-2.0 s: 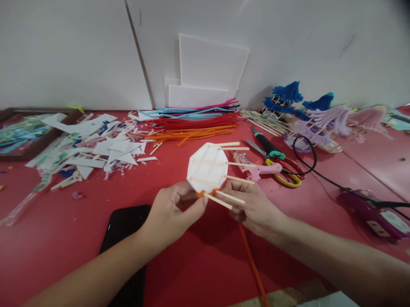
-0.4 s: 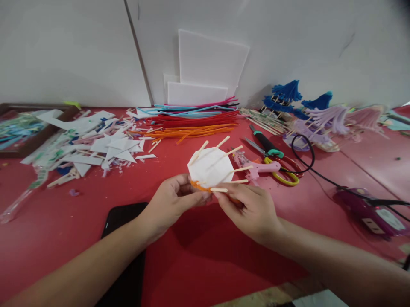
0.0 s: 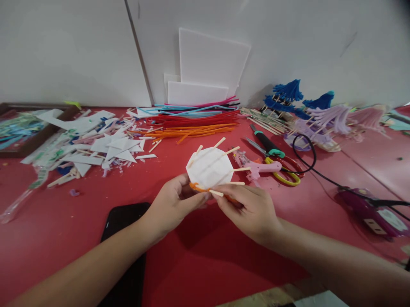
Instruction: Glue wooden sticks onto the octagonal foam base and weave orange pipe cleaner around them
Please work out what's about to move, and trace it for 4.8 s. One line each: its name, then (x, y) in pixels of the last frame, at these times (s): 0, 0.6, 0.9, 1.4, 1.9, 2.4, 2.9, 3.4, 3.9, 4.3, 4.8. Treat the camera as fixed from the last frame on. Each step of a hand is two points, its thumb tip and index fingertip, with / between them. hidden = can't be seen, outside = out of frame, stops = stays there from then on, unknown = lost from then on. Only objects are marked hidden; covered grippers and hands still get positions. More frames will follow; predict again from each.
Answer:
white octagonal foam base with wooden sticks: (209, 168) (202, 158) (211, 167) (212, 171) (189, 154) (187, 152) (193, 158) stops
orange pipe cleaner: (234, 201) (220, 196) (223, 206) (206, 197) (232, 214) (231, 195) (233, 212) (231, 211) (230, 208) stops
pink hot glue gun: (255, 168) (255, 168) (255, 168) (255, 168) (247, 168) (265, 152) (249, 189) (245, 187) (247, 185) (249, 182) (252, 178)
left hand: (213, 192)/(211, 179) (206, 188)/(202, 169) (209, 200)/(209, 179) (210, 207)/(213, 185) (195, 175)/(191, 167) (190, 171)/(187, 169) (196, 177)/(192, 172) (197, 178)/(193, 173) (196, 178)/(192, 173) (195, 178)/(192, 171) (194, 176)/(189, 171)
right hand: (219, 194)/(212, 193) (219, 189)/(219, 193) (214, 191)/(212, 178) (215, 194)/(216, 190) (246, 168)/(243, 169) (259, 163)/(253, 162) (246, 190)/(241, 185) (244, 188)/(240, 186) (246, 185)/(245, 187) (249, 183)/(248, 186) (254, 181)/(253, 185)

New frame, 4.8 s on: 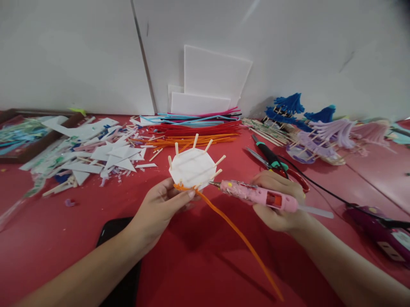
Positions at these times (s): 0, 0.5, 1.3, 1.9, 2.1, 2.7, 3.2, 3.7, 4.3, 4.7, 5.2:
white octagonal foam base with wooden sticks: (193, 169) (192, 169) (194, 170) (202, 176) (205, 177) (206, 178) (205, 179) (204, 175) (207, 177) (205, 177) (198, 175)
orange pipe cleaner: (233, 226) (235, 226) (232, 226) (232, 197) (231, 196) (253, 227) (243, 239) (222, 202) (213, 204) (206, 201) (227, 207)
pink hot glue gun: (257, 194) (257, 189) (254, 181) stops
left hand: (195, 189)/(191, 183) (196, 189)/(191, 184) (200, 191)/(196, 182) (206, 199)/(203, 188) (208, 202)/(205, 189) (208, 201)/(206, 186) (213, 206)/(208, 190) (209, 203)/(207, 191) (210, 204)/(211, 188) (210, 204)/(210, 192) (205, 199)/(202, 188)
right hand: (258, 197)/(258, 201) (259, 191)/(258, 195) (228, 211)/(222, 193) (227, 198)/(224, 199) (227, 197)/(224, 197) (223, 197)/(227, 204) (215, 203)/(221, 211) (217, 204)/(229, 205) (224, 205)/(215, 208) (223, 207)/(212, 208) (241, 193)/(234, 198)

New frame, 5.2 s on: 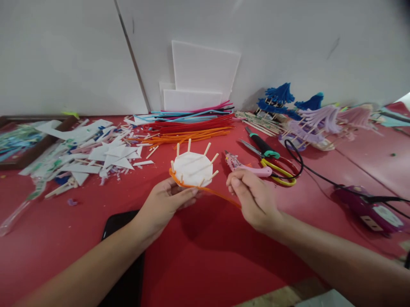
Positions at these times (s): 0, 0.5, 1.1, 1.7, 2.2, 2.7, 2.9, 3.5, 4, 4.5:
white octagonal foam base with wooden sticks: (193, 169) (191, 170) (190, 167) (185, 163) (192, 167) (187, 165) (192, 169) (199, 170) (184, 162) (190, 165)
orange pipe cleaner: (221, 196) (219, 195) (213, 195) (216, 193) (213, 199) (220, 198) (221, 206) (230, 213) (219, 196) (219, 201)
left hand: (200, 190)/(197, 181) (197, 190)/(194, 181) (197, 187)/(194, 180) (189, 188)/(187, 184) (195, 197)/(191, 195) (189, 196)/(185, 193) (191, 192)/(190, 184) (203, 199)/(204, 187) (190, 189)/(189, 181) (193, 187)/(190, 185)
right hand: (233, 181)/(226, 187) (221, 190)/(225, 192) (214, 197)/(215, 195) (232, 210)/(215, 212) (205, 221)/(204, 230) (228, 207)/(228, 228) (226, 214)/(231, 243) (219, 218)/(211, 218) (220, 196)/(224, 210) (223, 209)/(230, 228)

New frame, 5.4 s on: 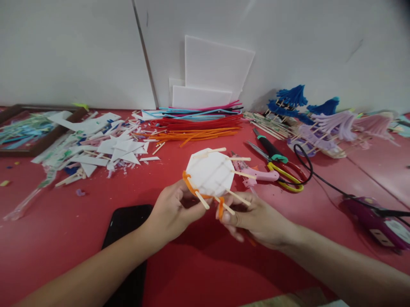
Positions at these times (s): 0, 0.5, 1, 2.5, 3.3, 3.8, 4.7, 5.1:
orange pipe cleaner: (221, 207) (221, 203) (217, 200) (216, 198) (214, 200) (210, 200) (215, 198) (215, 194)
left hand: (210, 201)/(211, 193) (216, 207)/(217, 196) (215, 204)/(216, 203) (214, 201)/(218, 196) (215, 201)/(216, 192) (217, 200)/(219, 188) (215, 198)/(215, 191) (212, 194)/(210, 183)
right hand: (220, 215)/(227, 220) (218, 208)/(231, 214) (217, 204)/(229, 214) (224, 202)/(218, 200) (224, 206)/(218, 204) (224, 205)/(217, 203) (231, 203)/(216, 198) (227, 195)/(227, 193)

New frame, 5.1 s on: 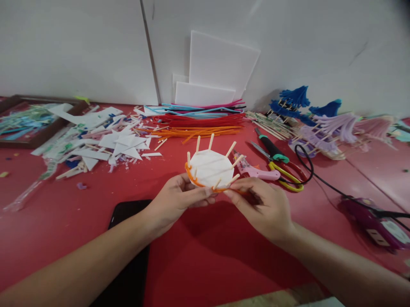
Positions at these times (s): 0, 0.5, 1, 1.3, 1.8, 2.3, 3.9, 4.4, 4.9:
white octagonal foam base with wooden sticks: (211, 169) (216, 167) (219, 171) (217, 168) (218, 169) (207, 162) (203, 157) (206, 159) (208, 159)
orange pipe cleaner: (218, 190) (217, 190) (216, 196) (216, 192) (219, 192) (210, 185) (205, 182) (207, 186) (209, 189)
pink hot glue gun: (253, 171) (253, 171) (253, 171) (253, 171) (253, 171) (253, 171) hidden (258, 196) (256, 196)
left hand: (215, 190)/(213, 180) (217, 194)/(216, 181) (223, 204)/(222, 191) (221, 194)/(222, 186) (216, 193)/(221, 183) (208, 181)/(210, 182) (201, 177)/(203, 178) (205, 179)/(208, 181) (208, 182)/(209, 182)
right hand: (229, 191)/(230, 190) (232, 191)/(228, 190) (229, 199)/(223, 199) (230, 195)/(224, 194) (231, 193)/(227, 192) (222, 203)/(218, 200) unknown

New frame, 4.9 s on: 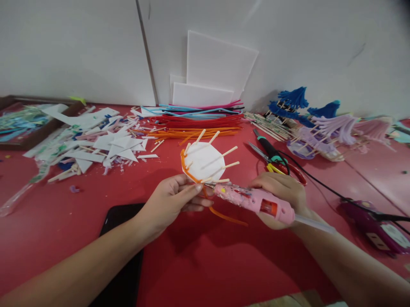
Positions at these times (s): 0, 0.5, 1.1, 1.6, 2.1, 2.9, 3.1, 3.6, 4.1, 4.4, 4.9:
white octagonal foam base with wooden sticks: (204, 162) (204, 162) (201, 160) (199, 158) (190, 155) (209, 166) (204, 163) (212, 168) (197, 160) (205, 164) (201, 164)
orange pipe cleaner: (205, 193) (205, 193) (203, 191) (202, 190) (198, 190) (206, 203) (203, 198) (204, 203) (201, 193) (208, 198) (213, 187)
pink hot glue gun: (253, 200) (253, 200) (256, 195) (260, 191) (262, 163) (247, 164) stops
left hand: (205, 185)/(206, 185) (205, 185)/(207, 184) (201, 182)/(201, 184) (199, 181)/(200, 184) (189, 176)/(194, 177) (207, 191)/(207, 190) (201, 186)/(204, 186) (208, 192)/(207, 193) (193, 180)/(200, 180) (204, 186)/(206, 186) (205, 186)/(206, 183)
right hand: (254, 199)/(251, 195) (255, 198)/(255, 198) (257, 193)/(261, 196) (257, 189)/(264, 194) (262, 170)/(258, 160) (237, 172)/(236, 183) (258, 161)/(260, 182) (238, 173)/(233, 174) (258, 181)/(240, 188) (210, 224)/(213, 210) (227, 191)/(227, 195)

